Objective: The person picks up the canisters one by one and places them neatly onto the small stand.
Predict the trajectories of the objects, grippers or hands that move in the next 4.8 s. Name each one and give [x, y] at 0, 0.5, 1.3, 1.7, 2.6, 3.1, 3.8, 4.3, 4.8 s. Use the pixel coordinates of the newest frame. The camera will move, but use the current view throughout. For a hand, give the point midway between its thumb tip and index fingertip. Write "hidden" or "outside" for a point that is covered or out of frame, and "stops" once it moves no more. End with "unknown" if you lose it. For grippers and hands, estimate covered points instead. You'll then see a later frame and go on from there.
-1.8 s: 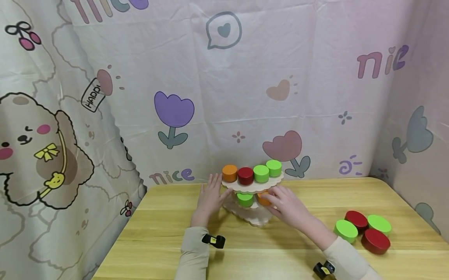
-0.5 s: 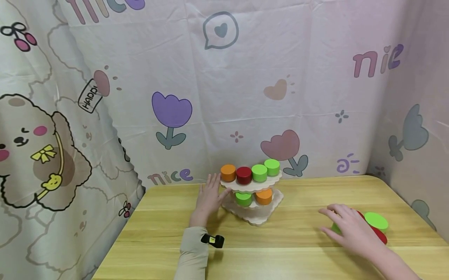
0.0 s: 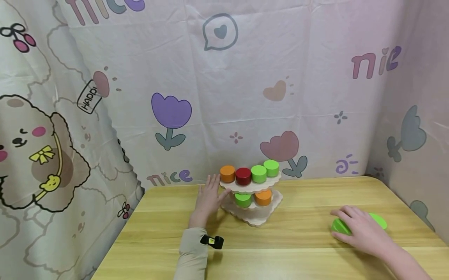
green round canister: [342, 228] [342, 228] [342, 230] [341, 231] [308, 227] [285, 226] [257, 227] [245, 224] [238, 220]
right hand: [328, 226] [333, 231] [333, 234] [333, 235] [299, 229] [278, 229] [250, 231] [236, 227] [230, 222]

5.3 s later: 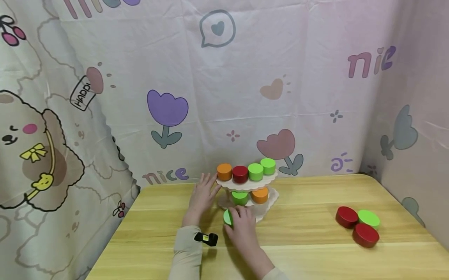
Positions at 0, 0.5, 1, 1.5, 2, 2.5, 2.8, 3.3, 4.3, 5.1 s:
green round canister: [229, 218] [231, 216] [232, 215] [231, 213] [230, 210] [229, 205] stops
right hand: [223, 219] [226, 220] [226, 221] [227, 220] [227, 219] [224, 218] [221, 221] [220, 223] [234, 226] [275, 219]

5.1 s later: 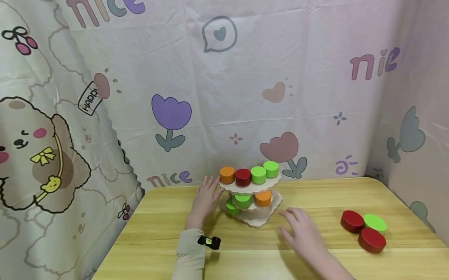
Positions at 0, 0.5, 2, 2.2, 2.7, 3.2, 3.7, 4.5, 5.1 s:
red round canister: [372, 240] [372, 240] [371, 238] [371, 238] [359, 235] [331, 230] [301, 227] [264, 225] [252, 223]
right hand: [277, 223] [310, 222] [368, 238] [366, 240] [353, 234] [326, 232] [295, 228] [257, 227] [246, 225]

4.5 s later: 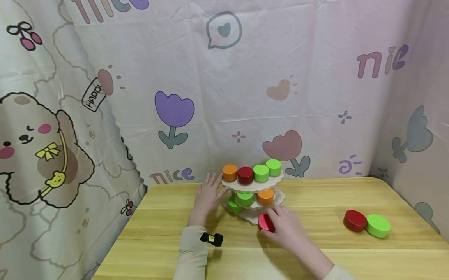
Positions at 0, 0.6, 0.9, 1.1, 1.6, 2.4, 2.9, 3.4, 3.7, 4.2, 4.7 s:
red round canister: [266, 223] [254, 221] [253, 220] [252, 218] [250, 216] stops
right hand: [259, 225] [248, 223] [247, 222] [247, 221] [247, 223] [246, 221] [247, 220] [261, 222] [273, 222] [296, 217] [319, 210]

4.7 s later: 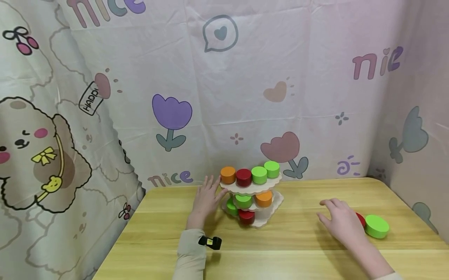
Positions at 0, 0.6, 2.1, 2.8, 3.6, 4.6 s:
red round canister: [360, 220] [360, 220] [348, 220] [327, 218] [298, 221] [272, 218]
right hand: [317, 211] [334, 210] [344, 221] [321, 220] [292, 223] [267, 222]

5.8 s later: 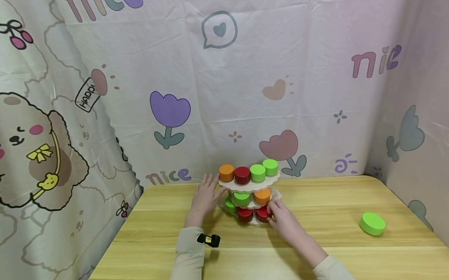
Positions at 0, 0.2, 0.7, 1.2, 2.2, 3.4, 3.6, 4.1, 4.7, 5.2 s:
green round canister: [373, 223] [373, 223] [373, 223] [373, 223] [373, 223] [373, 224] [372, 224] [370, 222] [358, 219] [338, 214]
right hand: [265, 219] [266, 219] [264, 220] [277, 218] [332, 210] [370, 223] [372, 223] [369, 224] [356, 221] [336, 217]

